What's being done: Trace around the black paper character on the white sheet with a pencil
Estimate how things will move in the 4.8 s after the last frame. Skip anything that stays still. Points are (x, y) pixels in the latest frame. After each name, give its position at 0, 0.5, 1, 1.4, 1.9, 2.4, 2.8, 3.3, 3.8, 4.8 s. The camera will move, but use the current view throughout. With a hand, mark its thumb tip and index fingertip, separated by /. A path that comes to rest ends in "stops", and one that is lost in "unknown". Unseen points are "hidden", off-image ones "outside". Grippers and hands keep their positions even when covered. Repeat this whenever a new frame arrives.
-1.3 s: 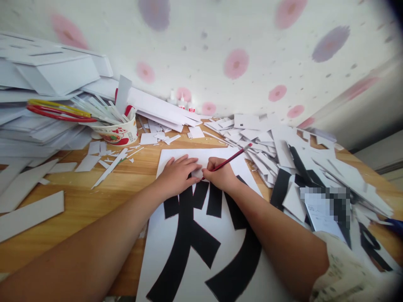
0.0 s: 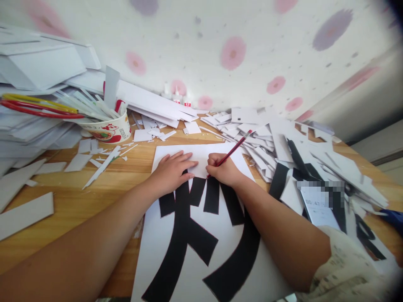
red pencil: (229, 154) (230, 152) (217, 167) (216, 169) (217, 166) (219, 162) (219, 160) (219, 161) (236, 162) (236, 178)
left hand: (193, 174)/(198, 164) (190, 179)/(198, 163) (187, 209)/(203, 172) (189, 205)/(202, 173) (190, 206)/(198, 164) (190, 204)/(197, 164) (189, 205)/(197, 165) (188, 206)/(199, 167) (188, 207)/(202, 171) unknown
right hand: (210, 169)/(217, 168) (206, 158)/(216, 163) (190, 182)/(202, 181) (190, 182)/(203, 182) (193, 176)/(203, 179) (195, 171)/(204, 175) (194, 170)/(204, 174) (196, 168)/(205, 172) (201, 174)/(216, 178) (204, 188)/(216, 194)

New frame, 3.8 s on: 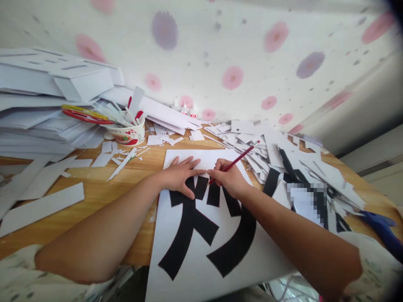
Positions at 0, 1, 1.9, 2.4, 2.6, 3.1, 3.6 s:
red pencil: (234, 163) (234, 177) (225, 174) (227, 175) (230, 176) (234, 174) (234, 173)
right hand: (206, 172)/(217, 176) (207, 185)/(217, 190) (206, 184)/(217, 185) (208, 182)/(217, 185) (208, 182)/(217, 186) (209, 178)/(219, 183) (211, 176)/(220, 181)

